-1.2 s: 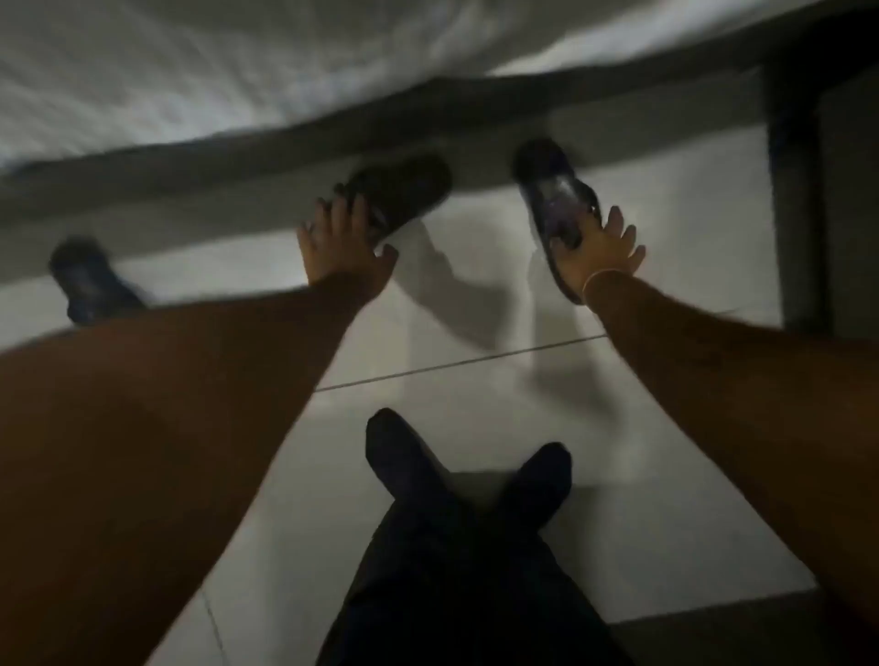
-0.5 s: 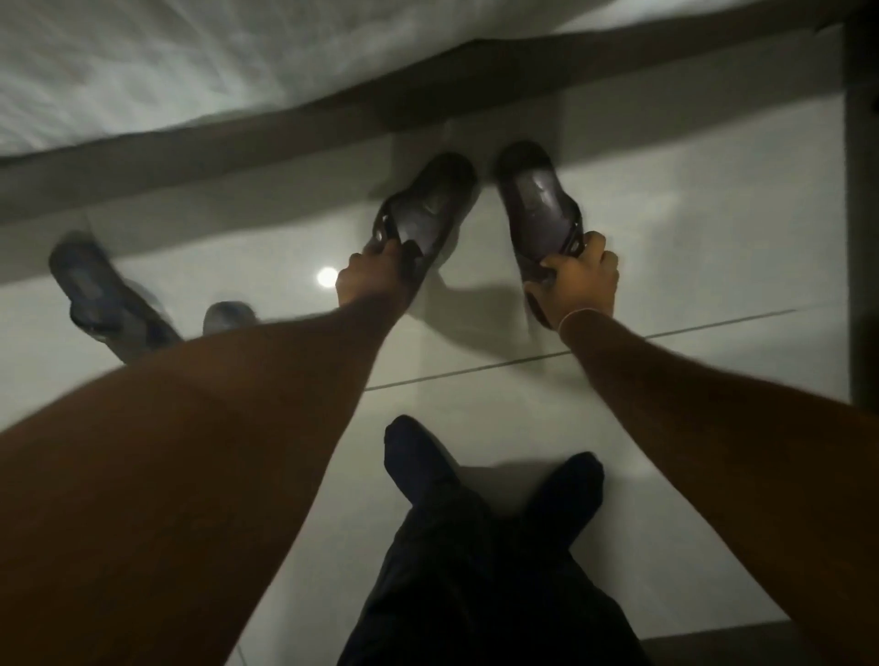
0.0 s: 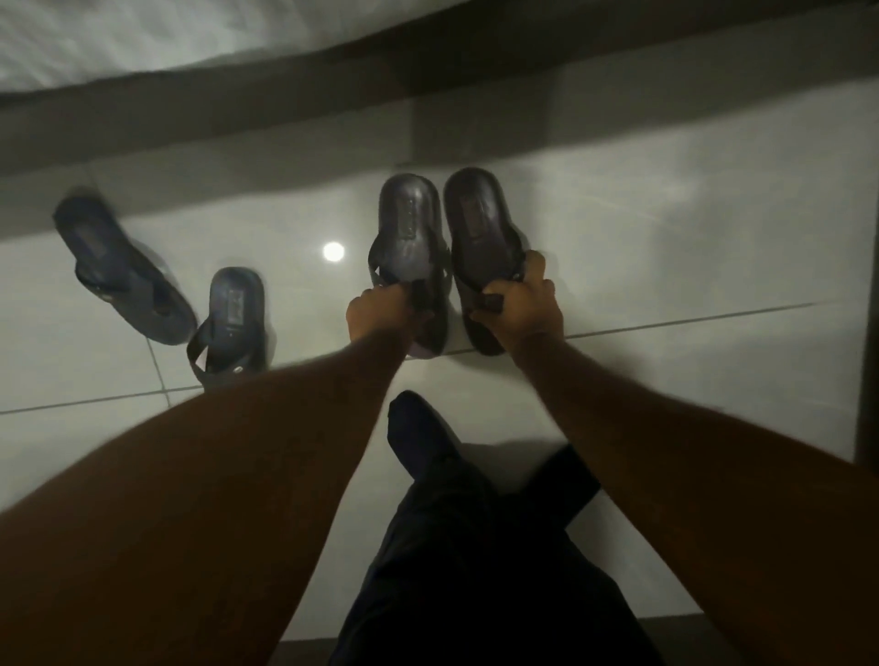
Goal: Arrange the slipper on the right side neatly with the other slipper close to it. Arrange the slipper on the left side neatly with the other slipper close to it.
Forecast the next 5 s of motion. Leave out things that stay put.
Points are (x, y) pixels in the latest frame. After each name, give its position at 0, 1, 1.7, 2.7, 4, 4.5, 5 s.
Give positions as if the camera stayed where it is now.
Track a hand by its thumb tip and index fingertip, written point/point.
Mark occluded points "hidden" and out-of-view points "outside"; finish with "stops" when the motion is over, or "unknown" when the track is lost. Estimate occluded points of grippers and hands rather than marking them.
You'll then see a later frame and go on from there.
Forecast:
navy blue flip-flop: (124, 271) (124, 271) (124, 271) (124, 271) (190, 304) (177, 305) (178, 307)
navy blue flip-flop: (231, 334) (231, 334) (231, 334) (227, 348) (292, 281) (273, 279) (271, 279)
left hand: (427, 308)/(406, 303) (443, 296)/(425, 293) (359, 400)/(328, 344) (101, 353)/(82, 318) (214, 349)/(214, 315) (196, 350)/(195, 312) (197, 352)/(195, 309)
right hand: (473, 314)/(498, 288) (483, 303)/(496, 283) (446, 368)/(472, 283) (176, 404)/(195, 364) (283, 339)/(271, 302) (264, 335)/(254, 302) (263, 336)/(251, 299)

